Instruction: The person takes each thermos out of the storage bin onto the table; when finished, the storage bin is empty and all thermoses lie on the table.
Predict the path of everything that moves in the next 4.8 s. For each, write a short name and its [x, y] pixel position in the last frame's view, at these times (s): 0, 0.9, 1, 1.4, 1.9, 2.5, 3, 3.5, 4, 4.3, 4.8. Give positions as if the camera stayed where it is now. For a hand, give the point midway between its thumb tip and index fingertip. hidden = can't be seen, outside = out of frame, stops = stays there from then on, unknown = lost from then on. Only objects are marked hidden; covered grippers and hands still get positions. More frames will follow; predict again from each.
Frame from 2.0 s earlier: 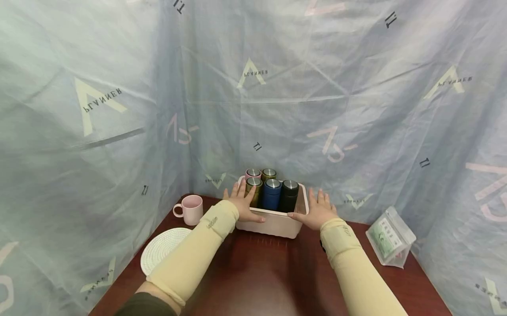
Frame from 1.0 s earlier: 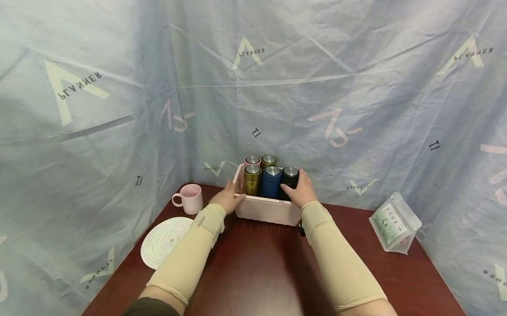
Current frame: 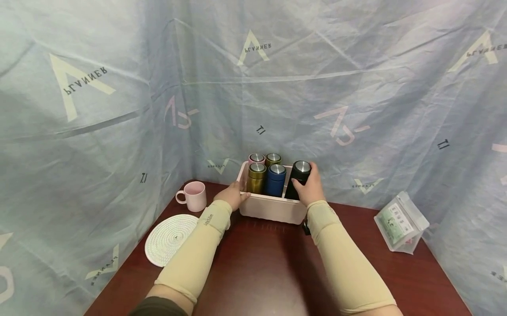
black thermos: [298, 179] [317, 175] [321, 177] [337, 194] [341, 224] [345, 239] stops
blue thermos: [275, 181] [275, 181] [275, 181] [275, 181] [275, 181] [275, 181] [275, 181] [275, 181] [275, 180] [275, 180] [284, 173]
right hand: [304, 170] [334, 165] [339, 168] [355, 183] [356, 206] [360, 219] [360, 216] [312, 172] [282, 170] [281, 171] [293, 159]

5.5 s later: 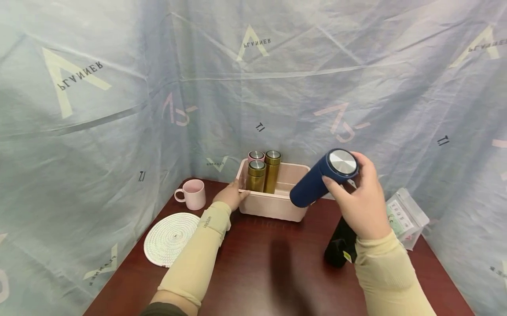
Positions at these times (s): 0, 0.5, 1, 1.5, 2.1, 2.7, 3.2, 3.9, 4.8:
blue thermos: [322, 178] [360, 215] [388, 243] [399, 242] [385, 242] [363, 231] stops
gold thermos: [272, 172] [272, 172] [272, 172] [272, 172] [272, 172] [272, 172] [272, 172] [272, 172] [249, 162]
right hand: [339, 165] [377, 198] [405, 219] [418, 219] [402, 223] [406, 208] [316, 156] [283, 155] [278, 157]

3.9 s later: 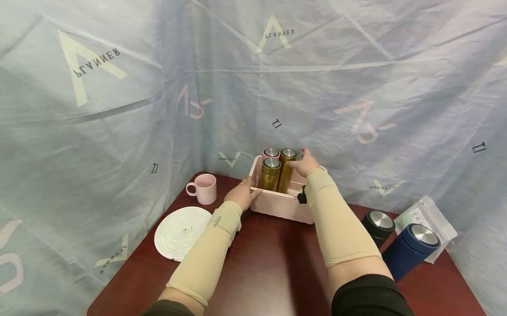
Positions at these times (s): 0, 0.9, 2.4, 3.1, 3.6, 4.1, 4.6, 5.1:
gold thermos: [286, 170] [286, 172] [346, 180] [342, 212] [327, 226] [321, 234] [323, 235] [327, 236]
right hand: [299, 154] [294, 156] [360, 150] [355, 189] [337, 204] [331, 213] [333, 214] [344, 213]

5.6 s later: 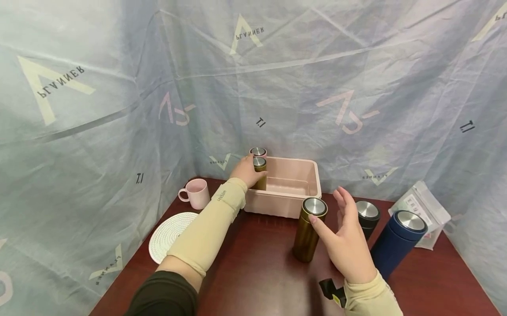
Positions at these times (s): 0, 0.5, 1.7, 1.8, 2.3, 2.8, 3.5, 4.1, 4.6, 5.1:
gold thermos: [259, 174] [256, 172] [254, 186] [257, 195] [272, 225] [276, 229] stops
pink thermos: [258, 153] [258, 153] [258, 153] [258, 153] [258, 153] [258, 153] [258, 153] [257, 169] [257, 169] [259, 155]
left hand: [263, 161] [259, 158] [258, 157] [263, 166] [280, 197] [284, 205] [260, 155] [261, 156] [261, 157] [257, 131]

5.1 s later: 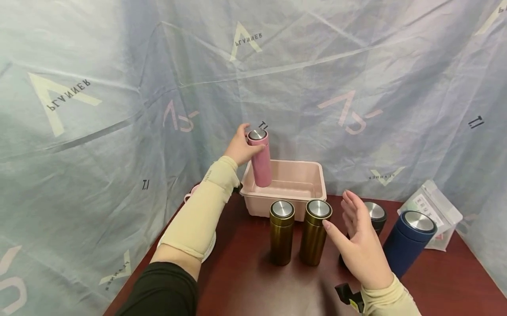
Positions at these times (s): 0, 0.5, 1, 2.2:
pink thermos: [260, 158] [275, 154] [267, 188] [256, 219]
left hand: [259, 134] [249, 128] [236, 160] [246, 202]

